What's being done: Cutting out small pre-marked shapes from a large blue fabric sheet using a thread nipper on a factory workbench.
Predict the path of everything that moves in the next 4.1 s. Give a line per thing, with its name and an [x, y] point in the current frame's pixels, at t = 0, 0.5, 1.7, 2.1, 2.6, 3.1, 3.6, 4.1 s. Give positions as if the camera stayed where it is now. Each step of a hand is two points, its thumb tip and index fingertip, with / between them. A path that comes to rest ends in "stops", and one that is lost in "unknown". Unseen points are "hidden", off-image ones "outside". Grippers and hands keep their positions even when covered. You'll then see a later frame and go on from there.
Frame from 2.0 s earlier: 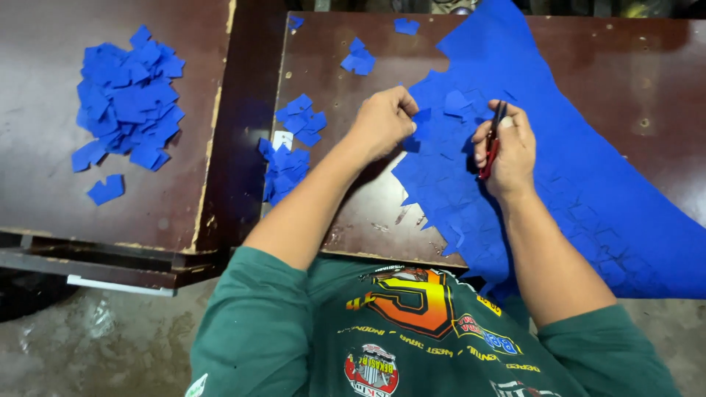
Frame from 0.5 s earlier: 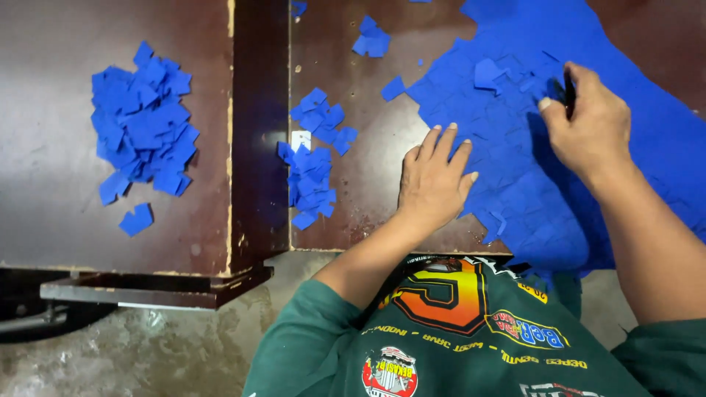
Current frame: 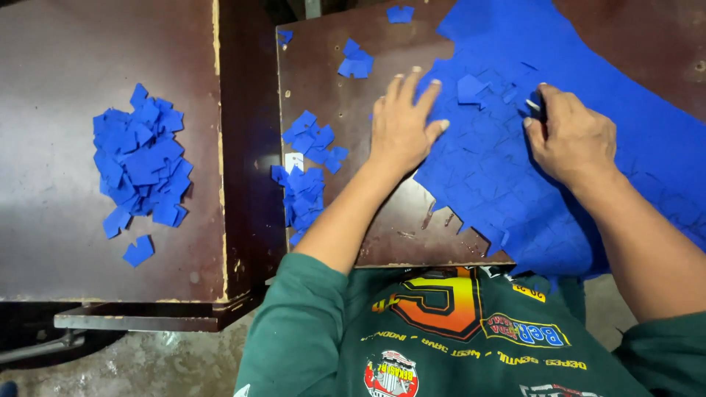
large blue fabric sheet: [541, 143] [547, 146] [549, 117] [550, 122] [547, 126] [572, 122] [560, 124] [541, 116]
red-handled thread nipper: [536, 106] [539, 100] [632, 66] [604, 66] [600, 63] [596, 59] [571, 105] [578, 100]
left hand: [444, 124]/[436, 84] [438, 121]/[437, 93] [418, 129]/[420, 100] [458, 162]/[469, 132] [435, 169]/[428, 151] [484, 201]/[482, 172] [479, 202]/[452, 198] [470, 198]/[460, 180]
right hand: [533, 121]/[544, 86] [537, 116]/[544, 82] [623, 77]/[634, 49] [600, 79]/[609, 46] unknown

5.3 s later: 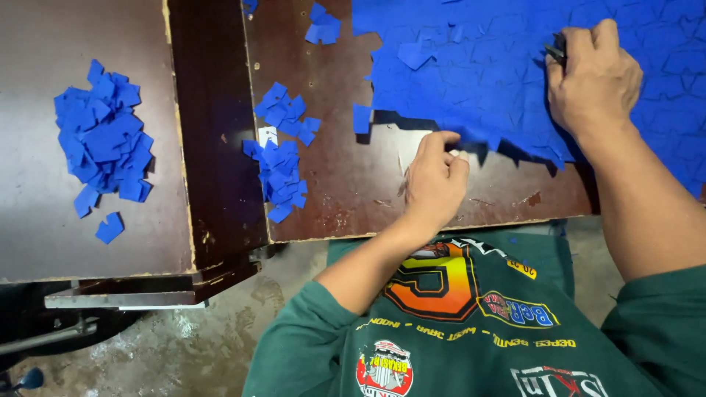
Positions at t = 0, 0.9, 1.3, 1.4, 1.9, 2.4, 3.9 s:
large blue fabric sheet: [524, 66] [535, 66] [537, 67] [529, 59] [515, 77] [500, 40] [468, 34]
red-handled thread nipper: [556, 50] [564, 62] [552, 83] [534, 77] outside hidden hidden
small clump of blue cutouts: [322, 25] [322, 25] [322, 25] [322, 25] [322, 25] [322, 25] [304, 105]
blue fabric cutout: [416, 54] [416, 54] [416, 54] [416, 54] outside hidden hidden
left hand: [460, 155]/[451, 136] [462, 134]/[441, 137] [461, 134]/[443, 137] [465, 138]/[449, 145] [458, 141]/[440, 149] [462, 141]/[459, 150] [470, 141]/[468, 154]
right hand: [551, 61]/[566, 36] [563, 56]/[565, 36] [551, 88]/[559, 63] [528, 83]/[525, 59] outside [326, 51]/[315, 45] [305, 96]/[289, 82]

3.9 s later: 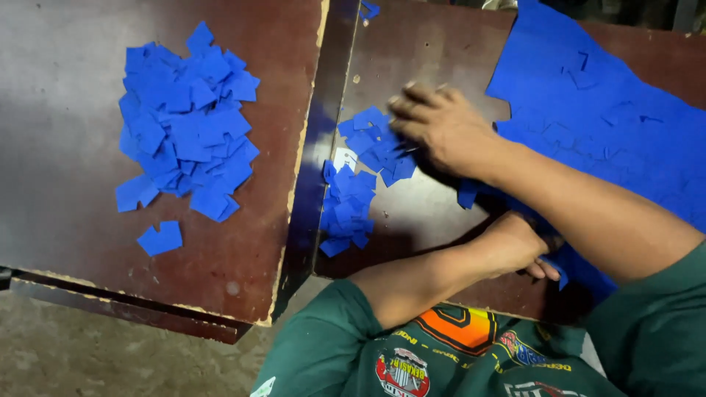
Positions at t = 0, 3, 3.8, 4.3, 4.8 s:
large blue fabric sheet: [601, 138] [651, 168] [646, 202] [623, 182] [652, 177]
red-handled thread nipper: hidden hidden hidden [661, 172] [593, 234]
left hand: [564, 240]/[554, 249] [394, 236]/[383, 248] [497, 199]/[486, 207] [504, 213]/[495, 206] [522, 195]/[515, 187]
right hand: [411, 135]/[394, 113] [643, 182]/[644, 163] [567, 247]/[565, 211] [657, 170]/[663, 141] [586, 245]/[571, 231]

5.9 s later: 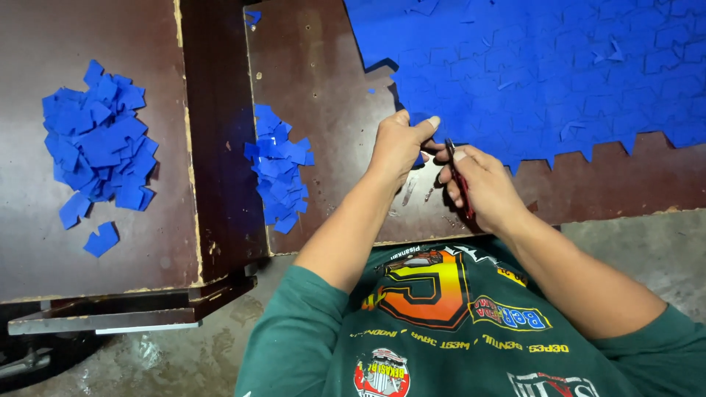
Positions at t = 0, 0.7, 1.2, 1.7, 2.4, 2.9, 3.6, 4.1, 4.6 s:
large blue fabric sheet: [529, 66] [533, 67] [568, 64] [560, 53] [500, 37] [503, 50] [499, 53] [494, 58] [494, 63]
red-handled thread nipper: [459, 179] [469, 182] [477, 171] [579, 86] [535, 74] [475, 148] stops
left hand: [434, 120]/[431, 125] [446, 121]/[441, 127] [486, 113]/[479, 123] [465, 110]/[447, 123] [452, 120]/[424, 133] [457, 120]/[444, 129] [457, 126]/[446, 128] [456, 128]/[448, 128] [455, 134]/[450, 130]
right hand: [455, 154]/[440, 155] [467, 153]/[450, 157] [488, 149]/[469, 146] [580, 94]/[574, 88] [537, 81]/[528, 79] [479, 144]/[461, 149] stops

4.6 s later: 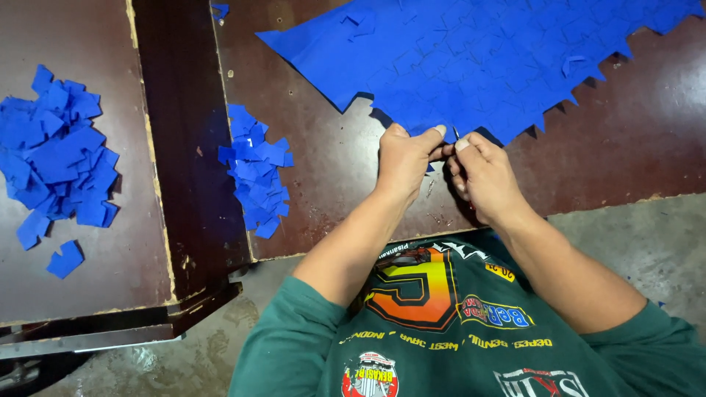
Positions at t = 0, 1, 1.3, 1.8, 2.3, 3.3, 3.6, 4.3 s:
large blue fabric sheet: [474, 55] [465, 59] stops
red-handled thread nipper: [458, 141] [451, 147] [449, 148] [449, 148] [447, 148] [445, 148] [443, 147] [440, 141]
left hand: [438, 130]/[432, 126] [434, 137]/[430, 140] [431, 141]/[426, 143] [434, 140]/[429, 140] [434, 140]/[430, 138] [427, 137]/[426, 146] [432, 138]/[432, 137] [429, 145]/[424, 148]
right hand: [460, 144]/[445, 151] [453, 148]/[439, 157] [452, 150]/[440, 160] [452, 151]/[439, 160] [452, 152]/[438, 160] [449, 150]/[440, 163] [443, 146]/[442, 172] [442, 147]/[437, 170]

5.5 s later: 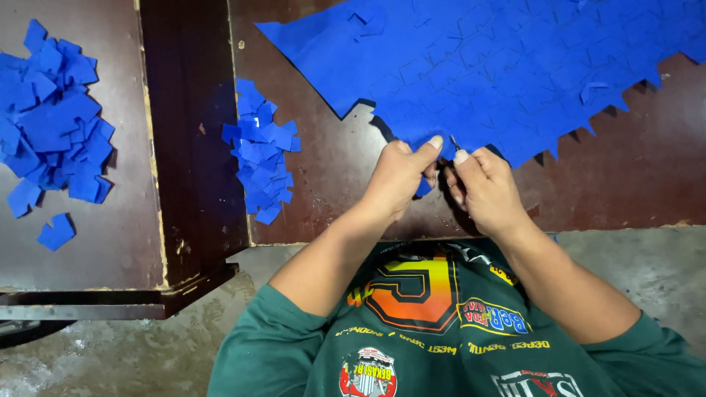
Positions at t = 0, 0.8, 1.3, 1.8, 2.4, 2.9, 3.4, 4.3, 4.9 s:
large blue fabric sheet: [485, 66] [480, 69] [474, 70] [524, 94] [528, 119] [508, 112] [502, 112] [499, 115] [500, 117]
red-handled thread nipper: [456, 146] [455, 146] [536, 114] hidden hidden [416, 140] [424, 147] [405, 134] [402, 130]
left hand: [438, 140]/[433, 172] [442, 144]/[437, 174] [432, 148]/[429, 175] [428, 144]/[420, 158] [398, 123]/[399, 121] [383, 109]/[389, 113] [389, 117]/[389, 119] [384, 114]/[388, 125] [388, 124]/[384, 131]
right hand: [455, 152]/[446, 180] [453, 148]/[448, 179] [511, 133]/[505, 117] [523, 117]/[527, 84] [445, 115]/[426, 113] [421, 140]/[409, 154] [418, 140]/[410, 153] [410, 137]/[404, 152] [407, 136]/[402, 150]

